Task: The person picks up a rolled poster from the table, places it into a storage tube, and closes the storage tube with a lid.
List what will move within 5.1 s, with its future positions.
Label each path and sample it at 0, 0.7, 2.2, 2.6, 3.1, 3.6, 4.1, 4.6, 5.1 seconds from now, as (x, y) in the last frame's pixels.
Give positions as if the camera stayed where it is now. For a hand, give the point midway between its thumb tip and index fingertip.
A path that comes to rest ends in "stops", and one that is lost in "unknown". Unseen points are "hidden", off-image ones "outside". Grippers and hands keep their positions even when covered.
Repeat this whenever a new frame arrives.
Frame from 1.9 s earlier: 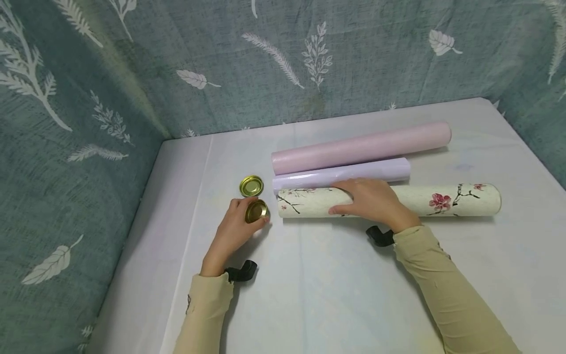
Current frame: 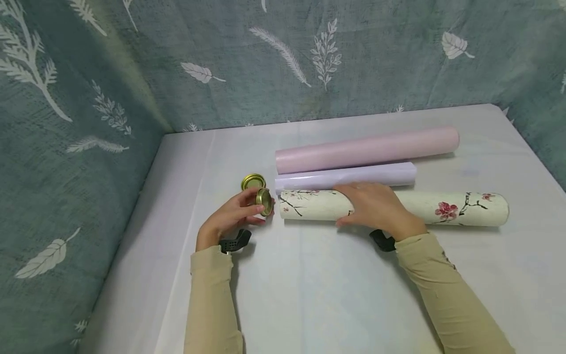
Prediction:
gold metal lid: (264, 203) (273, 207) (279, 208) stops
left hand: (259, 199) (267, 203) (277, 203) stops

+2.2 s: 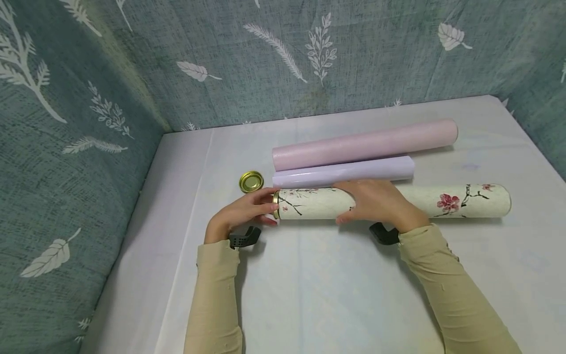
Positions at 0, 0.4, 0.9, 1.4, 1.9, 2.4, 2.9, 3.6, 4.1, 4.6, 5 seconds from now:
left hand: (274, 200) (275, 200) (274, 198) (274, 201) (273, 202) (274, 201) (273, 201) (274, 198) (261, 185) (260, 186) (264, 189)

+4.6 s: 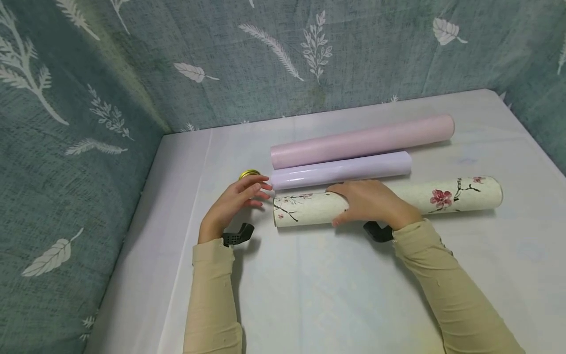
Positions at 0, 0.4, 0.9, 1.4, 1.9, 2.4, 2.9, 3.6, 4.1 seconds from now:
right hand: (322, 208) (322, 206) (321, 202) (327, 190) (331, 187) (331, 193) (331, 204) (329, 203) (328, 199)

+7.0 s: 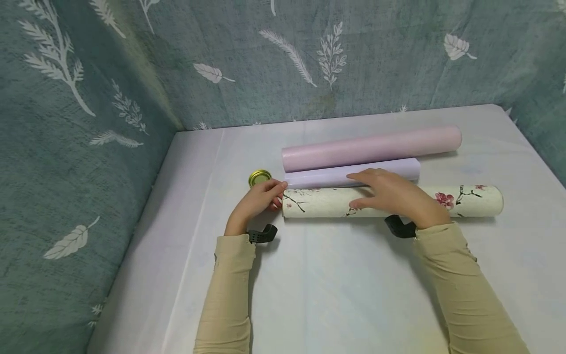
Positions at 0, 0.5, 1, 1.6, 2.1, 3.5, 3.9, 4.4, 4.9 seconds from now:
pink storage tube: (371, 149) (371, 149) (372, 149) (378, 148) (385, 141) (403, 159) stops
rolled lavender-white poster: (351, 176) (350, 176) (343, 175) (341, 178) (338, 178) (292, 171) (291, 170) (269, 171) (248, 171)
left hand: (279, 189) (279, 185) (271, 182) (272, 174) (265, 169) (225, 160) (235, 164) (216, 166) (194, 168)
right hand: (340, 190) (347, 150) (345, 146) (356, 150) (365, 144) (385, 160) stops

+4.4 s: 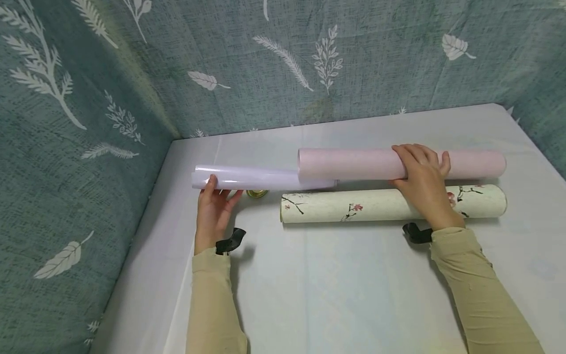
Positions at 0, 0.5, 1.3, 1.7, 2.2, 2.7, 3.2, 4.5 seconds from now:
rolled lavender-white poster: (265, 179) (244, 180) (223, 176) (223, 175) (230, 175) (236, 176) (244, 174) (255, 171)
left hand: (211, 175) (189, 177) (165, 185) (165, 184) (172, 183) (178, 182) (182, 181) (190, 178)

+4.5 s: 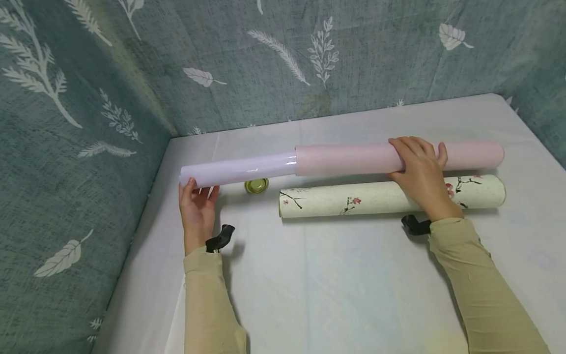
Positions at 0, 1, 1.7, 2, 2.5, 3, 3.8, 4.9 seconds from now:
rolled lavender-white poster: (253, 167) (261, 168) (276, 171) (281, 170) (283, 169) (280, 170) stops
left hand: (187, 175) (196, 179) (207, 177) (210, 177) (218, 176) (223, 179) (224, 180) (241, 180)

